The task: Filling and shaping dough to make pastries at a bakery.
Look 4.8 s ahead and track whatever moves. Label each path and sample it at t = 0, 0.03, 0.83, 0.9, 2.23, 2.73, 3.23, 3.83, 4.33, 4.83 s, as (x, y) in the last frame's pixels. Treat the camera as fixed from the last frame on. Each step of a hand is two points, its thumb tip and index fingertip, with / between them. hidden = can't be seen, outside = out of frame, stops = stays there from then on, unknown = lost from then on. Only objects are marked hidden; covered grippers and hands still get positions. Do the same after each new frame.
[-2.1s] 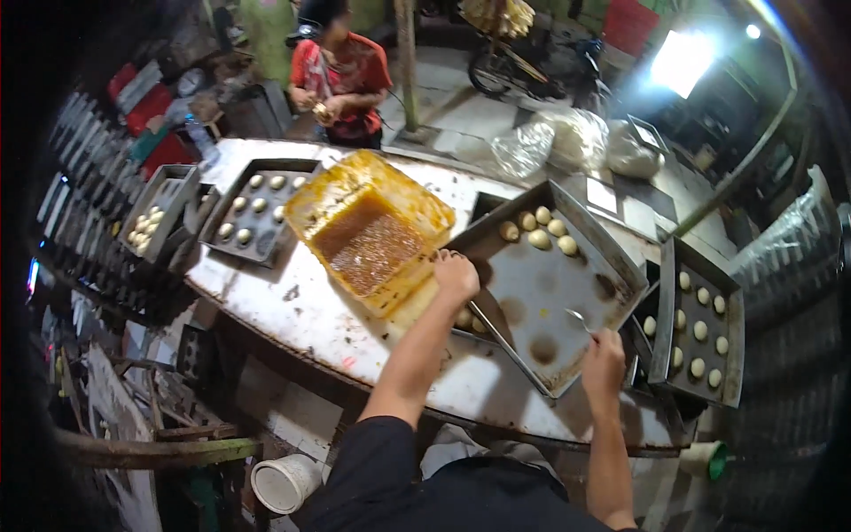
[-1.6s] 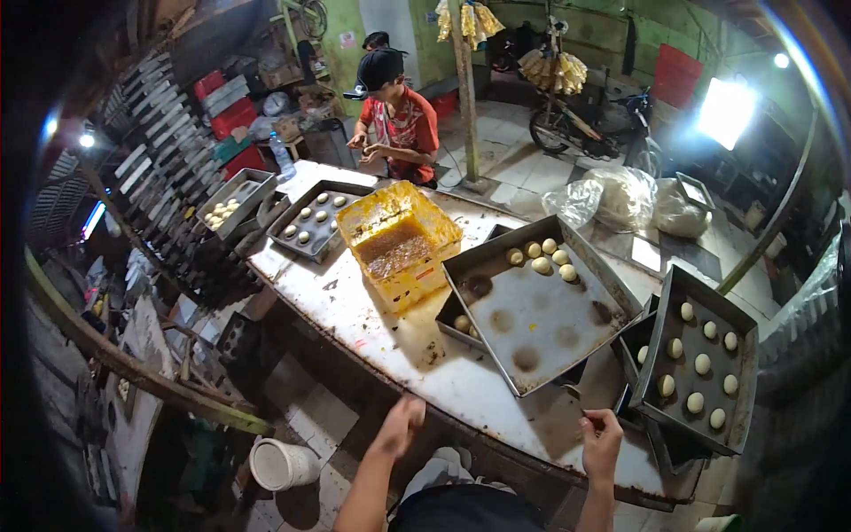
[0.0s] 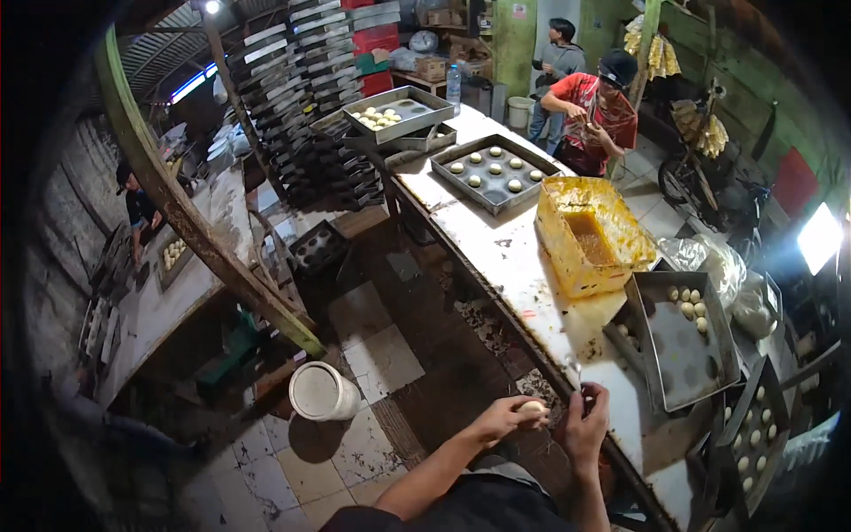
metal spoon: (578, 378) (586, 367) (619, 251) (619, 234) (581, 292) (606, 371) (614, 379) stops
pale dough ball: (532, 410) (545, 408) (517, 300) (516, 288) (571, 302) (573, 336) (475, 423) (455, 480) (610, 448) (650, 411)
left hand: (535, 409)/(540, 403) (550, 407)/(554, 405) (520, 293)/(526, 299) (517, 282)/(522, 287) (565, 289)/(576, 302) (567, 331)/(571, 329) (463, 405)/(480, 407) (438, 458)/(465, 468) (611, 419)/(616, 437) (648, 386)/(652, 403)
right hand: (575, 396)/(583, 387) (581, 389)/(591, 379) (630, 263)/(630, 256) (630, 247)/(630, 240) (585, 304)/(587, 304) (607, 379)/(609, 377) (529, 394)/(496, 405) (517, 471)/(480, 475) (670, 435)/(647, 423) (692, 398)/(683, 380)

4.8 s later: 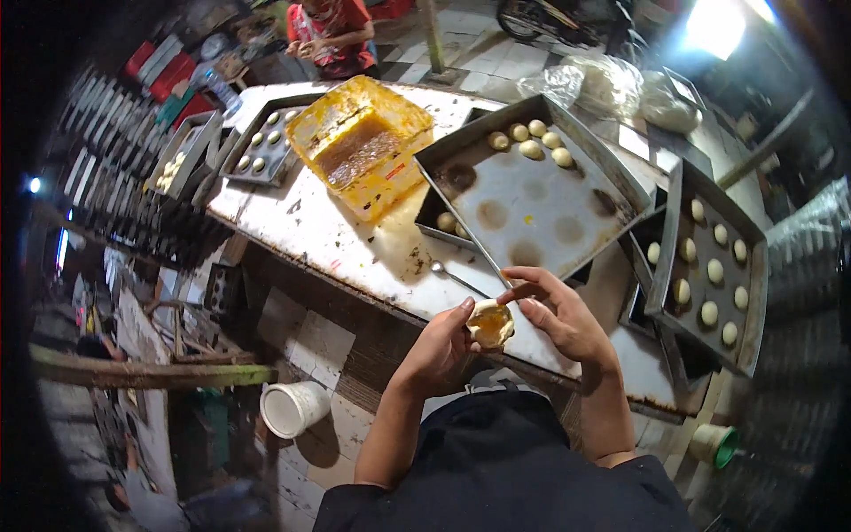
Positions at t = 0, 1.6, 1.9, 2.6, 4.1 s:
pale dough ball: (489, 325) (383, 371) (361, 390) (412, 434) (315, 466)
left hand: (465, 298)/(494, 310) (362, 364)/(387, 359) (341, 376)/(366, 373) (402, 457)/(419, 424) (305, 473)/(310, 459)
right hand: (524, 302)/(513, 272) (605, 270)/(589, 233) (638, 433)/(641, 441) (624, 391)/(603, 377) (321, 474)/(320, 467)

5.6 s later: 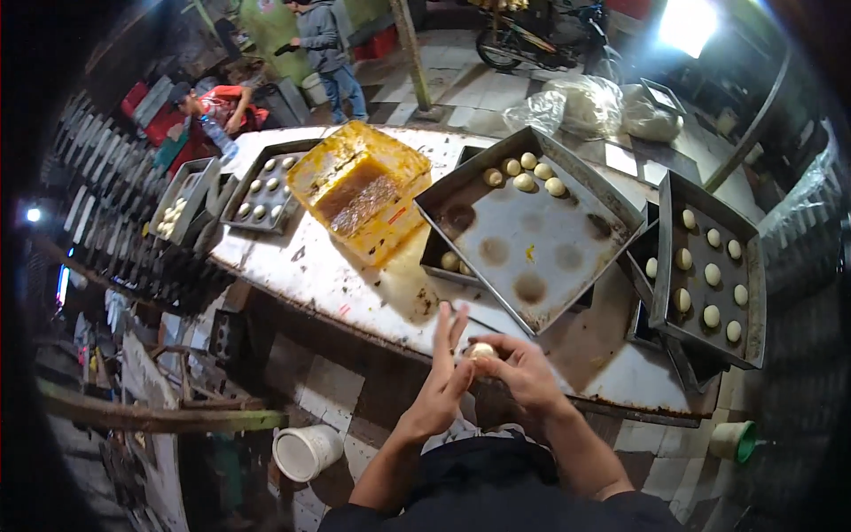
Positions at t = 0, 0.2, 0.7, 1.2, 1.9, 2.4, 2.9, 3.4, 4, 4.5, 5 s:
metal spoon: (480, 323) (480, 323) (480, 323) (480, 323) (455, 304) (357, 206) (349, 225) (349, 246) (464, 338) (492, 339) (492, 339)
pale dough ball: (481, 354) (495, 237) (495, 247) stops
pale dough ball: (524, 182) (524, 182) (515, 191) (429, 374) (394, 396) (327, 276) (315, 275) (361, 272) (384, 355) (358, 514) outside
left hand: (475, 359)/(464, 313) (426, 311)/(423, 277) (388, 292)/(398, 284) (433, 362)/(439, 351) (388, 389)/(396, 386) (327, 275)/(338, 279) (320, 272)/(325, 275) (363, 270)/(374, 270) (367, 351)/(383, 338) (356, 528)/(357, 502) outside
right hand: (487, 348)/(478, 332) (497, 256)/(500, 236) (517, 194)/(530, 196) (453, 410)/(451, 386) (468, 316)/(470, 310) (374, 205)/(373, 204) (362, 218)/(363, 219) (364, 262)/(363, 253) (478, 344)/(475, 343) (372, 531)/(354, 499) outside

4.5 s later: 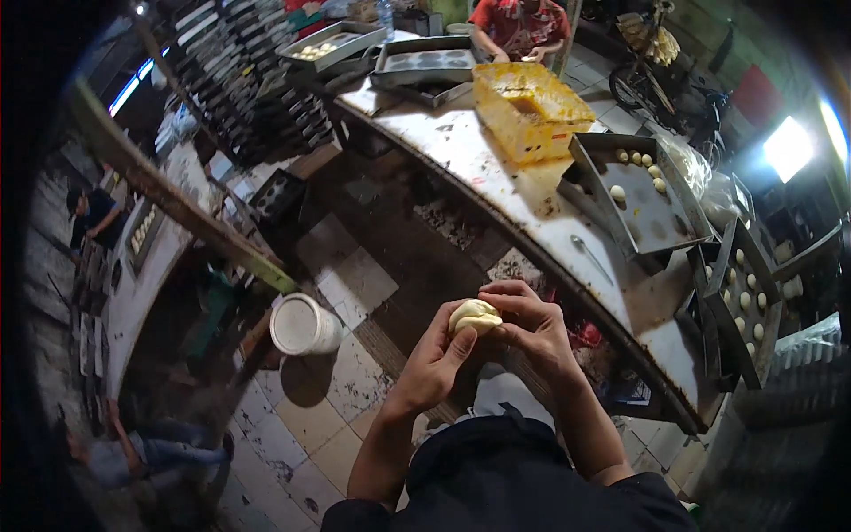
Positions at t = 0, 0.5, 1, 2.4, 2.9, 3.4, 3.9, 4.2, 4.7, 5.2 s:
metal spoon: (590, 258) (590, 258) (590, 258) (590, 258) (590, 258) (590, 258) (590, 258) (590, 258) (574, 255) (530, 114)
pale dough ball: (475, 318) (433, 395) (596, 406) (570, 250) (640, 194) stops
pale dough ball: (660, 185) (660, 185) (660, 185) (660, 185) (658, 182) (548, 198) (383, 314) (467, 297) (528, 237) (466, 170)
left hand: (473, 328)/(481, 304) (415, 408)/(425, 388) (611, 419)/(616, 401) (579, 237)/(586, 218) (585, 199)/(581, 191) (527, 208)/(538, 216) (381, 313)/(390, 308) (469, 301)/(478, 303) (522, 235)/(526, 242) (459, 170)/(464, 177)
right hand: (495, 334)/(484, 296) (449, 420)/(447, 404) (604, 413)/(611, 399) (585, 243)/(571, 231) (649, 188)/(650, 187) (550, 230)/(551, 213) (453, 319)/(449, 312) (472, 289)/(474, 282) (579, 265)/(582, 264) (546, 125)/(545, 126)

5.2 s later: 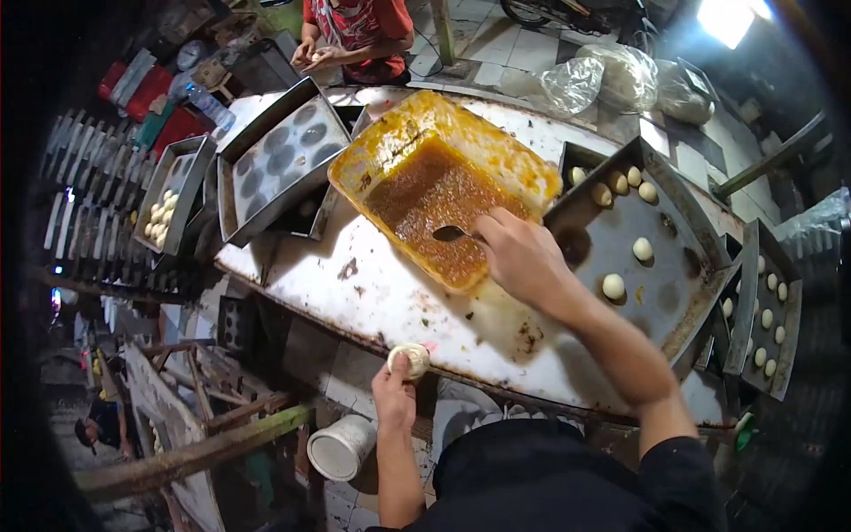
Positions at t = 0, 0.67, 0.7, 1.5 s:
metal spoon: (456, 234) (424, 230) (425, 235) (609, 428)
pale dough ball: (408, 360) (312, 273) (320, 269) (549, 522)
left hand: (398, 353)/(409, 351) (336, 285)/(353, 280) (344, 284)/(364, 279) (535, 481)/(527, 440)
right hand: (490, 246)/(488, 243) (445, 233)/(443, 230) (446, 244)/(444, 239) (553, 473)/(537, 429)

